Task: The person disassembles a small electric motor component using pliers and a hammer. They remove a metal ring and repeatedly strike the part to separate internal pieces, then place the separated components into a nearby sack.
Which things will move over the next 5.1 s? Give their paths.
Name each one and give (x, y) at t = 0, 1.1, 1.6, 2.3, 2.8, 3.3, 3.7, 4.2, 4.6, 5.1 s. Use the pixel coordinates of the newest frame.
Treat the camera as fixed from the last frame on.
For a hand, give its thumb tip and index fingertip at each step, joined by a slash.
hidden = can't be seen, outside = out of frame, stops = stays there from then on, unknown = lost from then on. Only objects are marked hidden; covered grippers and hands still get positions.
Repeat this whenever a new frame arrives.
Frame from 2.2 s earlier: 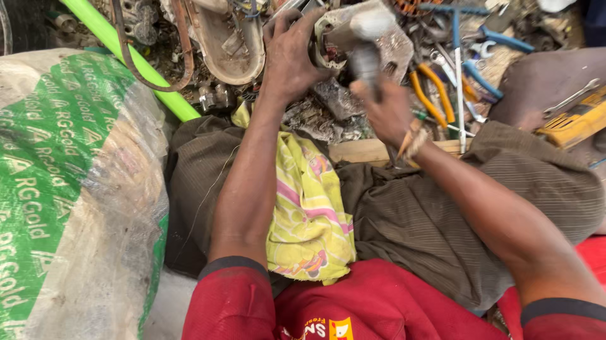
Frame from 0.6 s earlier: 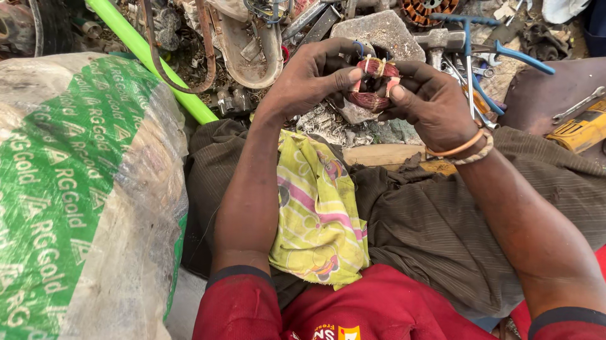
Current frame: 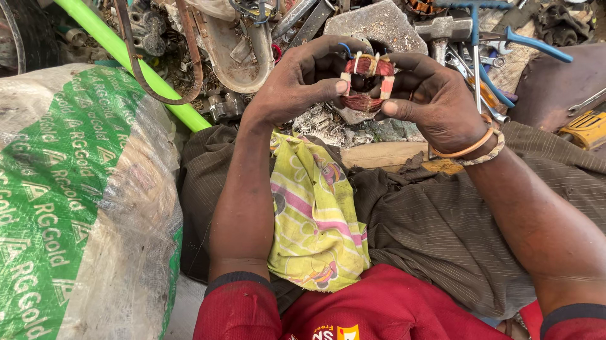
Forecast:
copper coil with red tape: (367, 82) (387, 77) (374, 127) (466, 238) (454, 205) (463, 232) (514, 299) (525, 313) (418, 314) (428, 293)
small blue wire piece: (345, 48) hidden hidden hidden outside hidden hidden hidden hidden hidden
left hand: (346, 89)/(359, 49) (372, 55)/(381, 49) (345, 10)/(350, 14) (365, 194)/(357, 178) outside outside outside outside outside/(372, 333) (414, 321)/(425, 328)
right hand: (389, 108)/(385, 61) (375, 94)/(379, 71) (367, 139)/(366, 117) (453, 247)/(447, 217) (449, 218)/(433, 205) (460, 238)/(445, 228) (503, 302)/(487, 283) (507, 326)/(519, 300) (432, 334)/(414, 292) (497, 292)/(410, 268)

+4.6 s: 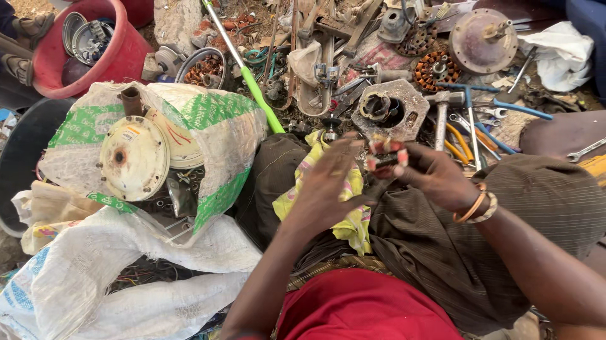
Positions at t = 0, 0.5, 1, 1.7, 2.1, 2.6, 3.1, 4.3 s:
copper coil with red tape: (386, 158) (395, 149) (391, 140) (397, 127) (440, 91) hidden hidden hidden
left hand: (370, 198)/(351, 144) (389, 177)/(377, 127) (380, 170)/(378, 143) (386, 130)/(385, 121) (368, 98)/(365, 85) (369, 96)/(367, 91) stops
right hand: (396, 171)/(384, 144) (427, 124)/(383, 134) (437, 111)/(388, 115) (401, 130)/(393, 124) (431, 85)/(433, 89) (409, 95)/(419, 92) (406, 97)/(413, 94) (404, 101)/(410, 103)

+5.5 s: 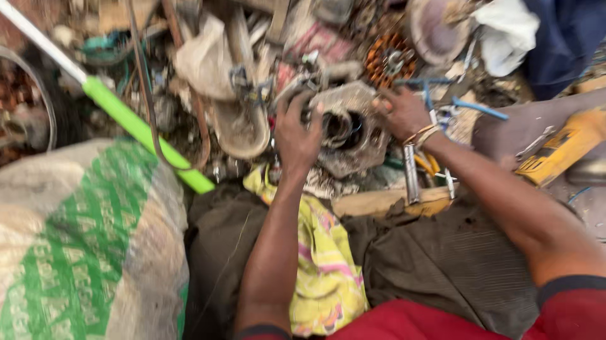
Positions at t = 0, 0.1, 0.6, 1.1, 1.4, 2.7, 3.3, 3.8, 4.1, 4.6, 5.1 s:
steel hammer: (409, 159) (409, 159) (409, 159) (409, 159) (409, 159) (409, 159) (409, 159) (409, 159) (409, 159) (428, 114) (451, 82)
metal stator ring: (333, 127) (333, 127) (333, 127) (333, 127) (333, 127) (333, 127) (333, 127) (333, 127) (333, 127) (354, 103) (350, 109)
copper coil with red tape: hidden hidden (391, 127) (371, 134) (363, 147) hidden hidden hidden hidden hidden hidden
left hand: (319, 109)/(311, 95) (325, 109)/(318, 95) (366, 141)/(360, 111) (360, 147)/(361, 116) (359, 138)/(358, 123) (171, 144)/(201, 136) (202, 141)/(185, 123) (316, 162)/(312, 143) (343, 148)/(355, 100) (363, 127)/(342, 79) (354, 131)/(343, 81)
right hand: (370, 104)/(375, 89) (364, 95)/(370, 84) (414, 107)/(383, 123) (381, 132)/(366, 119) (367, 135)/(356, 130) (52, 34)/(57, 22) (463, 141)/(441, 151) (432, 125)/(428, 112) (405, 143)/(418, 112) (400, 125)/(403, 126) (413, 118)/(426, 99)

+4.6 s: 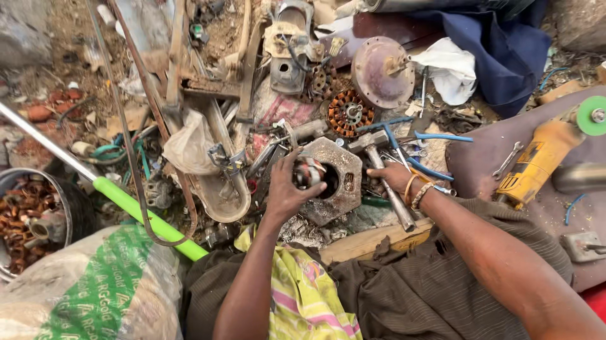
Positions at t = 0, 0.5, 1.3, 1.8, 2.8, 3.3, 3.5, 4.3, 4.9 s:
steel hammer: (381, 170) (372, 155) (353, 173) (364, 163) (325, 184) (328, 177) (374, 165) (344, 174) (340, 175)
metal stator ring: (309, 174) (307, 179) (298, 173) (294, 174) (290, 175) (290, 176) (293, 174) (313, 172) (293, 171)
copper coil with red tape: (311, 175) (308, 176) (301, 169) (298, 169) (292, 169) (291, 170) (296, 170) stops
left hand: (325, 191)/(298, 152) (318, 196)/(297, 155) (316, 195)/(287, 154) (315, 193)/(286, 153) (313, 196)/(286, 157) (310, 197)/(282, 156) (309, 198)/(283, 159) (314, 202)/(301, 157) (302, 185)/(284, 170)
right hand: (369, 175)/(375, 174) (365, 178)/(375, 157) (343, 192)/(349, 165) (353, 195)/(360, 174) (334, 197)/(338, 186) (331, 191)/(337, 170) (343, 195)/(353, 173) (341, 194)/(349, 171) (334, 197)/(341, 173)

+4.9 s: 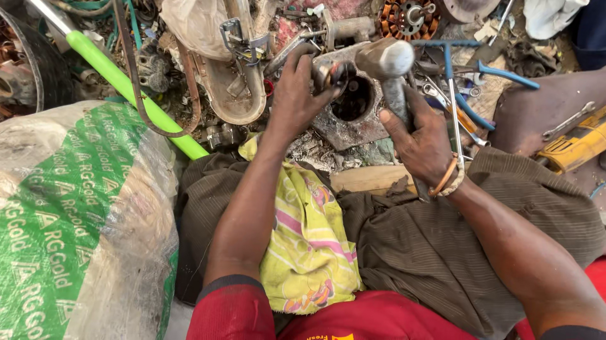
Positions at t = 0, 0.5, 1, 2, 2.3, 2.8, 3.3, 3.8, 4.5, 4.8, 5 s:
steel hammer: (394, 93) (398, 85) (429, 82) (387, 101) (364, 114) (369, 107) (398, 81) (413, 105) (365, 130) (401, 108) (367, 102)
metal stator ring: (329, 76) (355, 95) (354, 84) (323, 89) (316, 89) (323, 90) (325, 89) (322, 85) (320, 95) (332, 90) (332, 82)
copper coil with red tape: (334, 75) (360, 94) (362, 92) (332, 88) (326, 89) (331, 89) (335, 87) (333, 85) (328, 93) (332, 91) (334, 85)
left hand: (333, 95)/(318, 70) (357, 116)/(354, 82) (348, 94)/(344, 77) (324, 123)/(325, 61) (324, 116)/(318, 57) (332, 117)/(321, 61) (331, 119)/(324, 63) (333, 121)/(323, 62) (332, 118)/(324, 60) (334, 113)/(322, 53) (333, 117)/(324, 57)
right hand: (381, 117)/(393, 90) (384, 105)/(390, 89) (399, 105)/(404, 90) (397, 129)/(404, 99) (379, 129)/(390, 111) (384, 125)/(399, 96) (408, 115)/(419, 102) (405, 128)/(418, 106) (361, 135)/(375, 111) (387, 116)/(396, 89) (364, 115)/(374, 103)

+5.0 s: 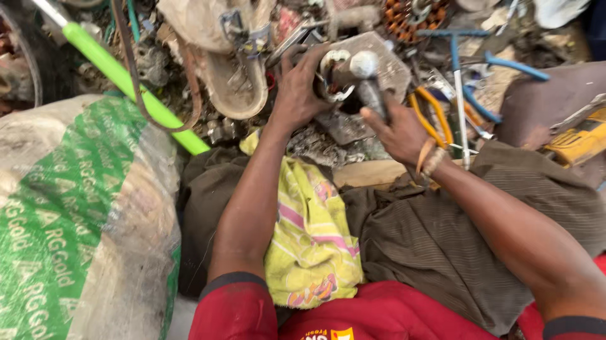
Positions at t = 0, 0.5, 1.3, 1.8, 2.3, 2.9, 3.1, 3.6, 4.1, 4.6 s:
steel hammer: (371, 93) (374, 90) (370, 97) (415, 74) (387, 91) (378, 79) (378, 79) (378, 79) (378, 79) hidden
metal stator ring: (334, 76) (334, 75) (333, 76) (339, 66) (338, 67) (345, 94) (341, 98) (345, 98) (365, 90) (298, 224)
copper coil with red tape: (336, 78) (333, 76) (330, 73) (328, 70) (325, 74) (314, 64) (313, 67) (313, 63) (261, 51) (288, 66)
left hand: (336, 111)/(326, 50) (333, 111)/(327, 48) (336, 112)/(329, 50) (341, 101)/(325, 56) (338, 103)/(327, 58) (338, 85)/(323, 49) (339, 81)/(320, 51) (340, 77)/(321, 51) (256, 53)/(270, 29) (314, 72)/(296, 50)
right hand: (368, 109)/(377, 96) (366, 107)/(376, 91) (363, 116)/(382, 95) (395, 92)/(396, 97) (381, 89)/(380, 106) (344, 113)/(353, 79) (339, 107)/(348, 84) (358, 87)/(372, 74) (384, 98)/(386, 77) (324, 249)/(333, 223)

